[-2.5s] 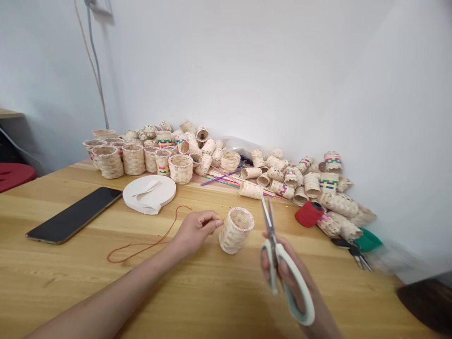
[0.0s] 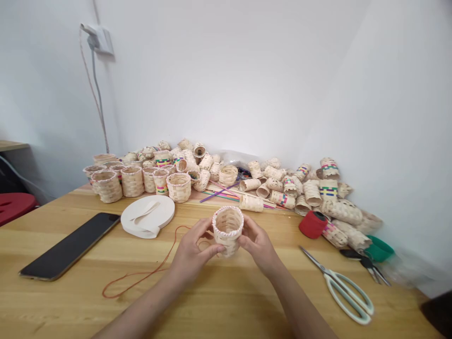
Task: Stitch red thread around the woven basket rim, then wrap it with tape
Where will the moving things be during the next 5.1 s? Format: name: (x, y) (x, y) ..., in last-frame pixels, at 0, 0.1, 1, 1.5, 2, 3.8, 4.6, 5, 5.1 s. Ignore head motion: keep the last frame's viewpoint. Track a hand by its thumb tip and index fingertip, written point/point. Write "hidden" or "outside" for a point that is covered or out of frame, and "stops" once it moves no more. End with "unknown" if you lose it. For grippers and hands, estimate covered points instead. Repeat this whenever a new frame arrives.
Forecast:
woven basket with red-stitched rim: (228, 231) (229, 230) (235, 245) (229, 246) (222, 233) (247, 213) (219, 234) stops
left hand: (225, 244)/(222, 218) (226, 245)/(223, 219) (222, 242)/(226, 220) (226, 243)/(227, 222) (226, 241)/(219, 214) (215, 254)/(215, 218) (219, 251)/(211, 214) (223, 255)/(215, 215) (222, 252)/(214, 216)
right hand: (238, 238)/(231, 214) (238, 239)/(231, 215) (241, 238)/(240, 208) (229, 239)/(234, 215) (231, 245)/(239, 204) (247, 222)/(254, 199) (224, 251)/(225, 224) (226, 249)/(227, 224) (228, 247)/(229, 221)

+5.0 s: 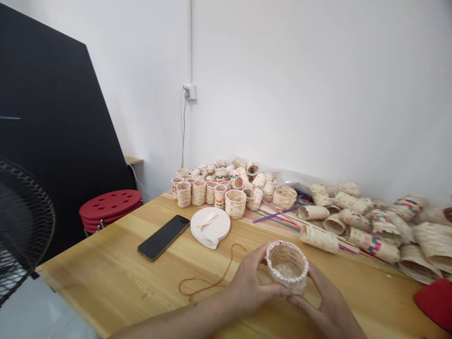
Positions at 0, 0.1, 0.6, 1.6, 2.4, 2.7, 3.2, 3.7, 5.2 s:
woven basket with red-stitched rim: (287, 266) (286, 265) (212, 179) (206, 198) stops
length of red thread: (210, 283) (210, 283) (210, 283) (210, 283) (210, 283) (210, 283) (253, 277) (300, 272) (249, 255)
left hand: (296, 298)/(281, 245) (294, 294)/(279, 245) (217, 194)/(204, 174) (207, 197)/(204, 191) (201, 202)/(199, 187) (232, 235)/(236, 232) (261, 247)/(257, 240) (292, 268)/(285, 274) (290, 263)/(280, 267)
right hand: (291, 289)/(291, 258) (294, 288)/(294, 254) (304, 274)/(300, 248) (297, 282)/(288, 260) (292, 284)/(281, 270) (291, 287)/(280, 271) (295, 280)/(285, 270) (300, 275)/(293, 253) (347, 309)/(347, 314)

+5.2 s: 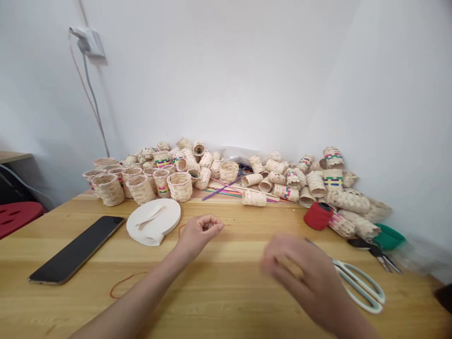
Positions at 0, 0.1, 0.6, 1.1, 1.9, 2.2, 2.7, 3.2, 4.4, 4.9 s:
length of red thread: (180, 231) (180, 231) (180, 229) (179, 231) (180, 236) (179, 235) (179, 233) (179, 231) (262, 237) (230, 229)
left hand: (224, 224)/(219, 230) (224, 225)/(219, 230) (222, 227)/(219, 232) (226, 230)/(222, 238) (230, 237)/(226, 247) (227, 229)/(222, 239) (223, 226)/(220, 234) (224, 226)/(221, 235) (219, 227)/(215, 234) (198, 214)/(203, 212)
right hand: (256, 242)/(259, 245) (248, 231)/(253, 235) (231, 231)/(228, 225) (230, 230)/(231, 234) (233, 230)/(229, 234) (228, 233)/(232, 242) (229, 234)/(234, 239) (233, 233)/(234, 237) (302, 196)/(300, 187) (264, 212)/(261, 212)

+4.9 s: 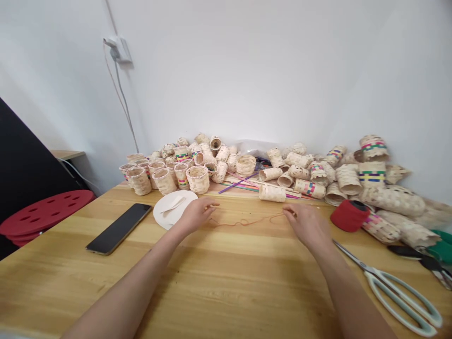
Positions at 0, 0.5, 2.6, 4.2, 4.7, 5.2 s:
length of red thread: (247, 222) (245, 223) hidden outside outside (292, 197)
left hand: (216, 206)/(220, 205) (212, 221)/(214, 225) (241, 204)/(241, 193) unknown
right hand: (284, 208)/(281, 208) (264, 214)/(258, 205) unknown

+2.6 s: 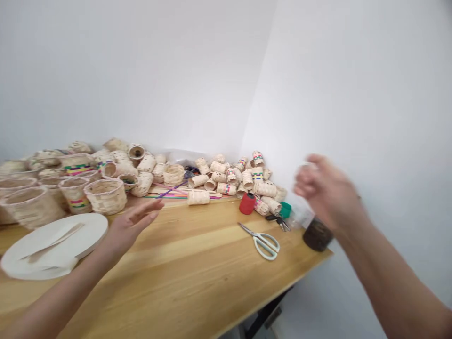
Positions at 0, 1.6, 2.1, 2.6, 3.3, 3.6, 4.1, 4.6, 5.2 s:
length of red thread: hidden (297, 182) (289, 179) (194, 195) (276, 144) (272, 141) (267, 137) (259, 186) (254, 220)
right hand: (310, 168)/(315, 163) (335, 148)/(331, 148) (306, 149)/(302, 153) (189, 154)/(183, 154) (311, 118)/(325, 102) unknown

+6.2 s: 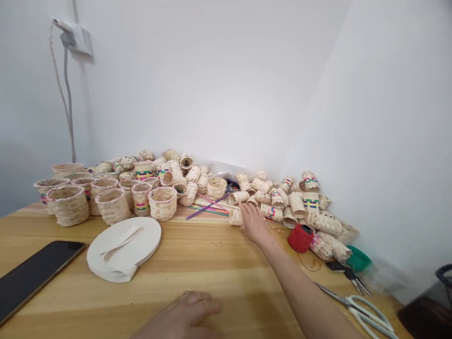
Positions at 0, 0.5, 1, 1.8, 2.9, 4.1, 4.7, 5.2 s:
plain woven basket: (237, 218) (229, 227) (198, 263) (198, 273) (193, 274) (190, 286) stops
right hand: (245, 226)/(239, 203) (230, 235)/(230, 215) (183, 295)/(193, 250) (208, 258)/(202, 252) (213, 252)/(205, 246) (199, 287)/(194, 284) (203, 283)/(196, 286) (200, 294)/(192, 289)

